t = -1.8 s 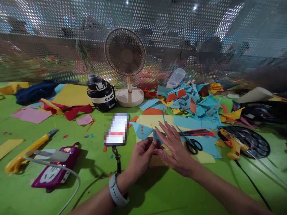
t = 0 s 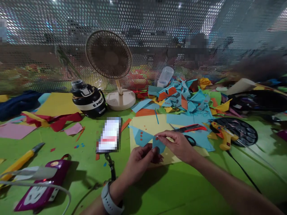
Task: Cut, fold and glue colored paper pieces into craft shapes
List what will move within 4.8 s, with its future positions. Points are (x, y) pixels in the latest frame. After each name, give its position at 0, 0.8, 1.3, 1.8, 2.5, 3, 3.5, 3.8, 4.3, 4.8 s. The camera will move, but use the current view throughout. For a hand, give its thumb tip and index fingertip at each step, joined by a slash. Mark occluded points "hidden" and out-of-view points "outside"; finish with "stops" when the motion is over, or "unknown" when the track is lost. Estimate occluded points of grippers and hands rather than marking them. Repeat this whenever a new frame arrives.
light blue paper cutout with orange dots: (148, 138) (147, 138) (149, 139) (150, 139) (141, 136) (141, 136) (140, 135) (139, 135) (137, 132) (137, 132)
yellow hot glue gun: (225, 135) (225, 135) (225, 135) (225, 135) (224, 135) (224, 135) (227, 130) (230, 125) (179, 131) (177, 136)
left hand: (159, 149)/(160, 155) (159, 150)/(159, 155) (160, 150)/(161, 157) (160, 149)/(160, 158) (154, 144)/(152, 148) (152, 143)/(150, 145) (151, 142)/(149, 144) (151, 141)/(150, 145) (147, 138)/(147, 143) (147, 138)/(147, 142)
right hand: (158, 138)/(154, 138) (158, 139)/(153, 140) (156, 139)/(155, 141) (161, 132)/(156, 135) (201, 129)/(201, 135) (219, 138)/(229, 150) unknown

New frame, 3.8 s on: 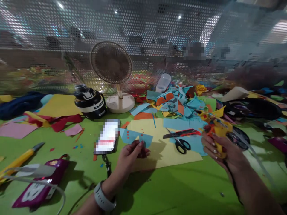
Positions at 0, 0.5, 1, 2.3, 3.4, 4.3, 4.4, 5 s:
yellow hot glue gun: (219, 130) (170, 134) (168, 138) (166, 139) (166, 139) (166, 139) (166, 139) (167, 142)
right hand: (212, 133)/(209, 135) (169, 139)/(166, 143) (162, 144)/(164, 151) (158, 146)/(166, 157) (159, 146)/(166, 156) (159, 145)/(160, 154) (159, 145)/(162, 155) (159, 147)/(158, 148)

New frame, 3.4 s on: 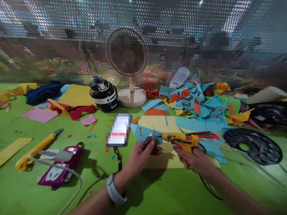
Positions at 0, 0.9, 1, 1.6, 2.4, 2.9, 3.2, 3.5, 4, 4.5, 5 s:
light blue paper cutout with orange dots: (147, 133) (147, 133) (147, 133) (146, 135) (144, 133) (146, 133) (146, 133) (146, 134) (145, 132) (137, 127) (136, 126)
yellow hot glue gun: (183, 142) (183, 142) (183, 142) (184, 145) (229, 153) (255, 158) (247, 159) (244, 156) (240, 153) (240, 152) (241, 150)
left hand: (160, 142)/(159, 146) (159, 142)/(160, 146) (159, 142)/(160, 146) (159, 142)/(159, 149) (156, 140)/(156, 143) (158, 141)/(157, 144) (157, 141)/(157, 144) (158, 141)/(157, 145) (156, 139)/(156, 144) (149, 132)/(149, 136) (147, 131)/(147, 134)
right hand: (173, 147)/(179, 159) (173, 147)/(173, 156) (172, 147)/(174, 157) (173, 148)/(170, 149) unknown

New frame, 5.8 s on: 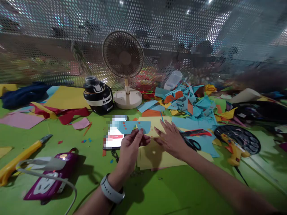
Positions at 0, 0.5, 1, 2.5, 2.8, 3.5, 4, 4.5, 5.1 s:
light blue paper cutout with orange dots: (134, 127) (134, 127) (136, 128) (133, 127) (134, 127) (138, 130) stops
left hand: (146, 130)/(144, 133) (146, 130)/(145, 133) (148, 131)/(145, 134) (145, 130)/(142, 132) (144, 130)/(143, 132) (149, 132)/(149, 136) (152, 134)/(152, 136) stops
right hand: (155, 139)/(154, 128) (152, 139)/(150, 128) (168, 126)/(160, 128) (151, 135)/(152, 125) (150, 136)/(151, 126) (160, 125)/(152, 121) (150, 141)/(145, 127) (149, 143)/(144, 127) (153, 139)/(147, 125)

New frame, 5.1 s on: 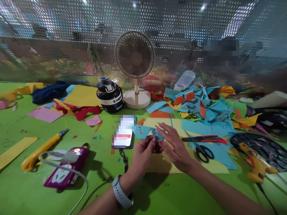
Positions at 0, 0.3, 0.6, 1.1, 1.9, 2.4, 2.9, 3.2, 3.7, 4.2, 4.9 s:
light blue paper cutout with orange dots: (148, 132) (152, 133) (154, 134) (155, 135) (152, 134) (146, 132) stops
yellow hot glue gun: (258, 164) (258, 164) (258, 164) (258, 164) (258, 164) (258, 164) (258, 164) (258, 164) (251, 162) stops
left hand: (160, 138)/(161, 141) (164, 140)/(164, 144) (168, 143)/(166, 150) (169, 144)/(167, 152) (164, 141)/(162, 145) (159, 137)/(157, 140) (157, 137)/(155, 138) stops
right hand: (161, 142)/(155, 127) (162, 134)/(159, 123) (162, 136)/(158, 127) (160, 138)/(160, 127) (172, 125)/(173, 131) (188, 124)/(190, 137) (211, 156)/(212, 171) (225, 158)/(229, 169) (240, 147)/(243, 145) (240, 147)/(237, 147) (243, 147)/(243, 147)

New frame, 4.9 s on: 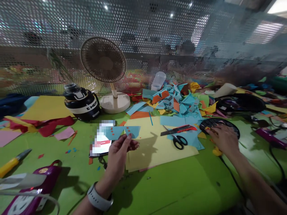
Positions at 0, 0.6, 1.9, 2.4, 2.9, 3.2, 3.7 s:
light blue paper cutout with orange dots: (122, 131) (123, 132) (125, 133) (127, 134) (130, 133) stops
yellow hot glue gun: (216, 139) (216, 139) (220, 150) (226, 144) (169, 137) (166, 139) (165, 139)
left hand: (134, 135)/(133, 138) (135, 136)/(134, 138) (137, 138)/(136, 140) (138, 138)/(137, 140) (140, 138)/(141, 141) (141, 138)/(143, 143) (142, 139)/(144, 141)
right hand: (208, 129)/(209, 129) (208, 128)/(209, 130) (218, 153)/(225, 159) (223, 151)/(218, 147) (168, 144)/(173, 161) (163, 146)/(170, 162) (162, 147)/(169, 161)

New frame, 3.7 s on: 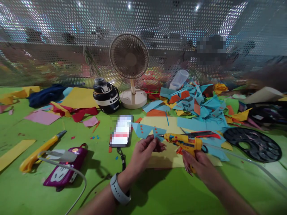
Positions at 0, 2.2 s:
yellow hot glue gun: (186, 143) (247, 155)
right hand: (182, 151)/(187, 167) (248, 160)/(247, 164)

